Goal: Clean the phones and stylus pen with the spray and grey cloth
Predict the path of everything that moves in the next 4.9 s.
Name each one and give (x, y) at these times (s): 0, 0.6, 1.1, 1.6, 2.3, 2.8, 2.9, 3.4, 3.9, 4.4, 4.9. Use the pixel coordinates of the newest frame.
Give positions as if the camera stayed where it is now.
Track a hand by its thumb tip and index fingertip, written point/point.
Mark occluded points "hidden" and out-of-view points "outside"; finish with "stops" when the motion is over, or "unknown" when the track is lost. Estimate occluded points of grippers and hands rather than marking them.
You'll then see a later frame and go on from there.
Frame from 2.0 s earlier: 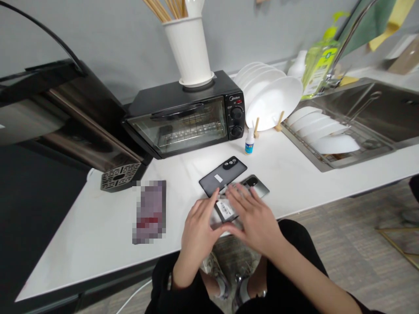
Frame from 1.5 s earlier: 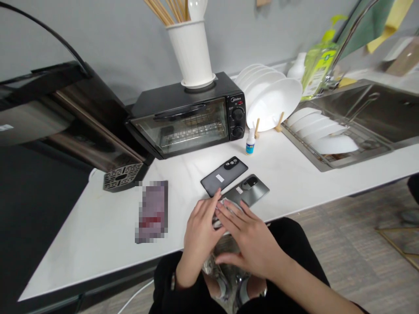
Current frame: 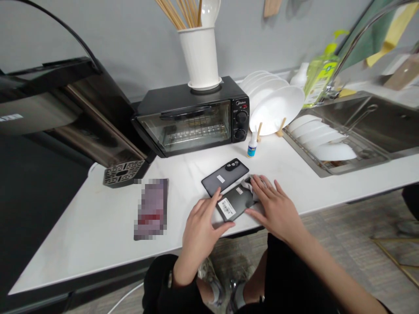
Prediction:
grey cloth: (250, 189) (223, 213) (228, 213) (248, 196) (228, 211) (246, 216) (251, 184) (239, 191) (222, 210) (242, 217) (252, 189)
right hand: (240, 217)/(244, 185) (225, 249)/(225, 203) (231, 242)/(231, 201) (237, 225)/(239, 190) (227, 243)/(227, 200) (235, 231)/(237, 193) (239, 214)/(248, 180) (233, 230)/(239, 193) (226, 249)/(226, 201) (235, 235)/(236, 197) (240, 218)/(246, 186)

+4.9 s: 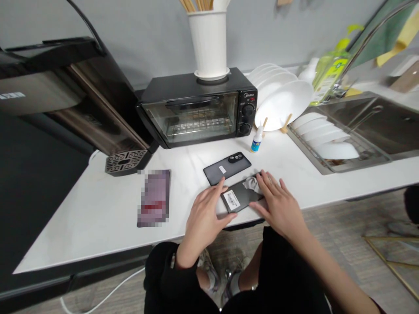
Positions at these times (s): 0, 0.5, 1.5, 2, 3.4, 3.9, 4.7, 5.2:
grey cloth: (255, 183) (239, 189) (228, 208) (248, 189) (267, 178) (240, 193) (239, 193) (261, 176)
left hand: (233, 214)/(225, 177) (231, 212)/(225, 178) (231, 214)/(222, 177) (232, 213)/(223, 182) (227, 206)/(230, 203) (227, 206)/(229, 203) (227, 210)/(230, 204) (227, 205)/(228, 203)
right hand: (241, 210)/(248, 180) (233, 216)/(240, 182) (229, 231)/(231, 189) (245, 204)/(243, 180) (232, 211)/(247, 179) (223, 230)/(229, 187) (221, 234)/(225, 191) (252, 190)/(253, 166)

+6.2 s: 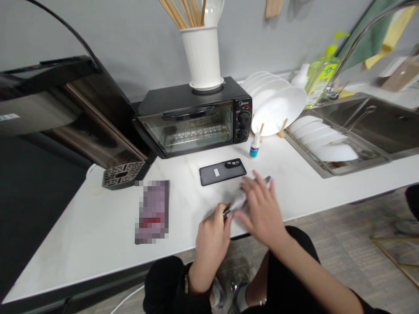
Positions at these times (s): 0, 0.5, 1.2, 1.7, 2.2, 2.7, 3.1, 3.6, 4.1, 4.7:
grey phone with barcode sticker: (247, 196) (246, 195) (245, 197) (244, 199) (233, 194) (245, 193) (244, 190) (244, 186) (244, 186) (251, 197)
grey cloth: (241, 199) (228, 210) (224, 215) (254, 190) (246, 190) (261, 188) (222, 217) (254, 179) (225, 200) (261, 180)
right hand: (236, 210)/(239, 187) (229, 226)/(232, 188) (228, 231)/(229, 193) (237, 210)/(243, 181) (252, 197)/(240, 182) (255, 191)/(245, 177) (229, 205)/(231, 201) (247, 184)/(238, 182) (232, 196)/(232, 194) (272, 168)/(270, 184)

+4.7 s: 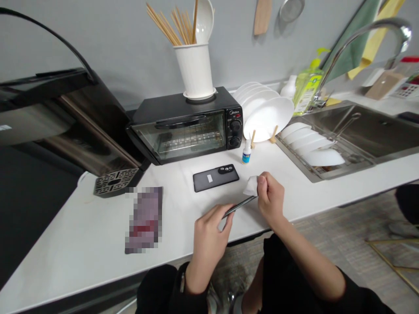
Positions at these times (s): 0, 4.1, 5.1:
grey cloth: (252, 187) (230, 213) (245, 185)
left hand: (231, 212)/(236, 206) (226, 216)/(231, 219) (227, 214)/(232, 216)
right hand: (262, 175)/(261, 190) (219, 235)/(221, 197) (226, 224)/(239, 185)

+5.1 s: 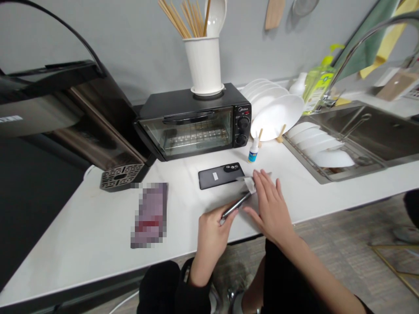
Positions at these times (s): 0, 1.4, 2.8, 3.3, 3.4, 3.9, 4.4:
grey phone with barcode sticker: (244, 200) (227, 210) (233, 205) (241, 204) (243, 201) (247, 200) (255, 201)
grey cloth: (252, 184) (244, 200) (227, 209) (233, 203) (234, 204) (251, 200) (237, 203)
left hand: (233, 213)/(237, 215) (231, 211)/(227, 210) (230, 208)/(235, 215) (234, 207)/(236, 215) (232, 206)/(235, 213) (238, 205)/(242, 207) (233, 209)/(237, 203)
right hand: (232, 223)/(246, 184) (251, 203)/(238, 196) (238, 210)/(224, 192) (241, 205)/(231, 194) (240, 202)/(240, 197) (259, 188)/(265, 205) (244, 206)/(240, 192)

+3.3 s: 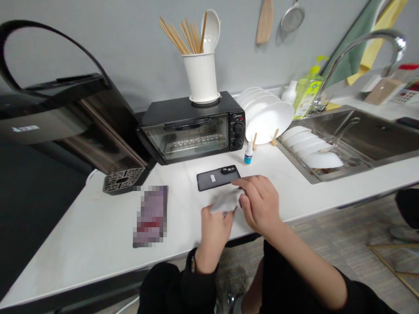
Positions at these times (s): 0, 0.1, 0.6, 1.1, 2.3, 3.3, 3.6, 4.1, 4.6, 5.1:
grey phone with barcode sticker: (236, 203) (238, 200) (242, 199) (250, 200) (249, 213) (246, 207) (247, 209) (241, 207) (247, 209) (245, 207)
grey cloth: (228, 200) (228, 201) (244, 198) (233, 202) (251, 201) (239, 207) (232, 203) (247, 194) (237, 209) (239, 205)
left hand: (230, 206)/(232, 213) (228, 205)/(232, 212) (234, 204)/(238, 205) (229, 208)/(234, 202) (226, 225)/(239, 206) (234, 229)/(225, 192) (232, 228)/(228, 192) (235, 228)/(227, 192) (231, 228)/(225, 192) (230, 227)/(219, 191)
right hand: (234, 202)/(226, 192) (233, 199)/(234, 195) (251, 186)/(257, 202) (239, 204)/(235, 192) (245, 218)/(239, 206) (236, 227)/(230, 217) (235, 228)/(226, 208) (232, 234)/(233, 202) (235, 244)/(233, 207) (229, 238)/(227, 207)

